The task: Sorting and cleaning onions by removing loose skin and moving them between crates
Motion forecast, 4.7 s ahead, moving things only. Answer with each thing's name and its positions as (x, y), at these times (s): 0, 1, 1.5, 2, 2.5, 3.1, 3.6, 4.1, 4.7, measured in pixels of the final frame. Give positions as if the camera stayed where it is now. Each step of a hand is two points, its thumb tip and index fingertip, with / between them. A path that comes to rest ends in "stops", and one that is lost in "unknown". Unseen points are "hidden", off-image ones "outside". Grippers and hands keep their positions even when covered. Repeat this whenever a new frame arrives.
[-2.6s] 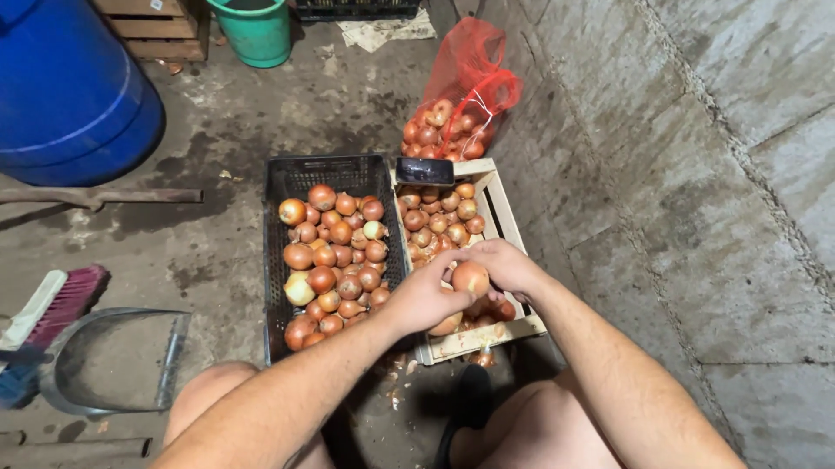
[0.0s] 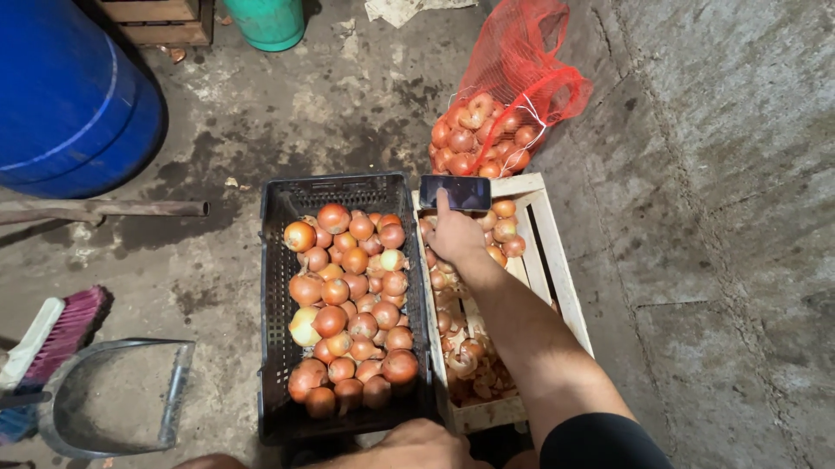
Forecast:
left hand: outside outside (407, 425)/(402, 383) outside/(438, 427) (415, 466)/(441, 412) outside/(430, 413) outside/(436, 415) outside/(453, 425) (467, 453)/(500, 412)
right hand: (431, 229)/(443, 189) (431, 232)/(441, 189) (442, 221)/(442, 207) (473, 232)/(477, 241) (438, 228)/(442, 185) (440, 223)/(453, 184) (437, 229)/(445, 190) (453, 262)/(458, 266) (504, 268)/(506, 262)

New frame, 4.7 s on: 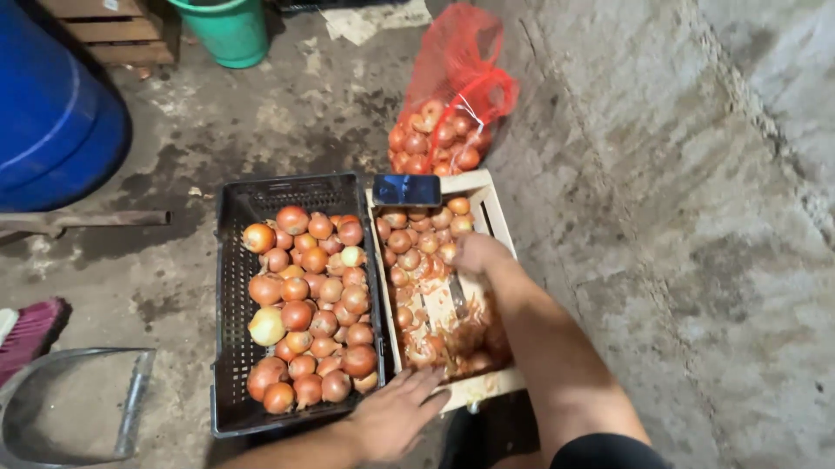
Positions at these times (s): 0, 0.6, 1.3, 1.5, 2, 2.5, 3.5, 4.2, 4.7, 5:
bright orange onion: hidden hidden hidden hidden hidden hidden (461, 349) (443, 374) (439, 386) (442, 393)
yellowish tan onion: hidden hidden hidden hidden hidden (472, 310) (495, 403) (478, 419) (488, 365) (479, 360)
left hand: (419, 434)/(449, 393) (435, 407)/(447, 376) (439, 406)/(450, 379) (437, 390)/(449, 373) (445, 395)/(446, 375) (485, 382)/(461, 332) (467, 369)/(462, 323) (450, 372)/(442, 383) (465, 385)/(453, 374) (458, 393)/(451, 364)
right hand: (455, 261)/(459, 256) (467, 268)/(470, 271) (439, 219)/(450, 211) (437, 228)/(437, 204) (428, 255)/(441, 224) (478, 339)/(465, 295) (468, 343)/(457, 328) (445, 350)/(444, 380) (477, 311)/(468, 340) (459, 332)/(460, 341)

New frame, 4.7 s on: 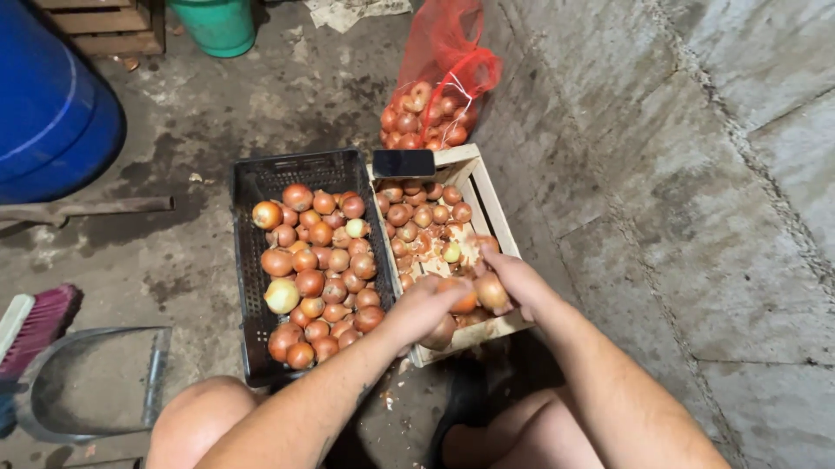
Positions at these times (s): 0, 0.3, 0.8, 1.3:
bright orange onion: (458, 294) (459, 304) (449, 310) (458, 322)
yellowish tan onion: (492, 290) (485, 286) (480, 282) (495, 324)
light brown onion: (437, 331) (438, 345) (432, 351) (431, 363)
left hand: (481, 285)/(466, 290) (474, 297)/(464, 285) (448, 279)/(461, 280) (464, 286)/(447, 287)
right hand: (481, 246)/(474, 272) (467, 262)/(467, 274) (481, 259)/(463, 258) (469, 284)/(455, 280)

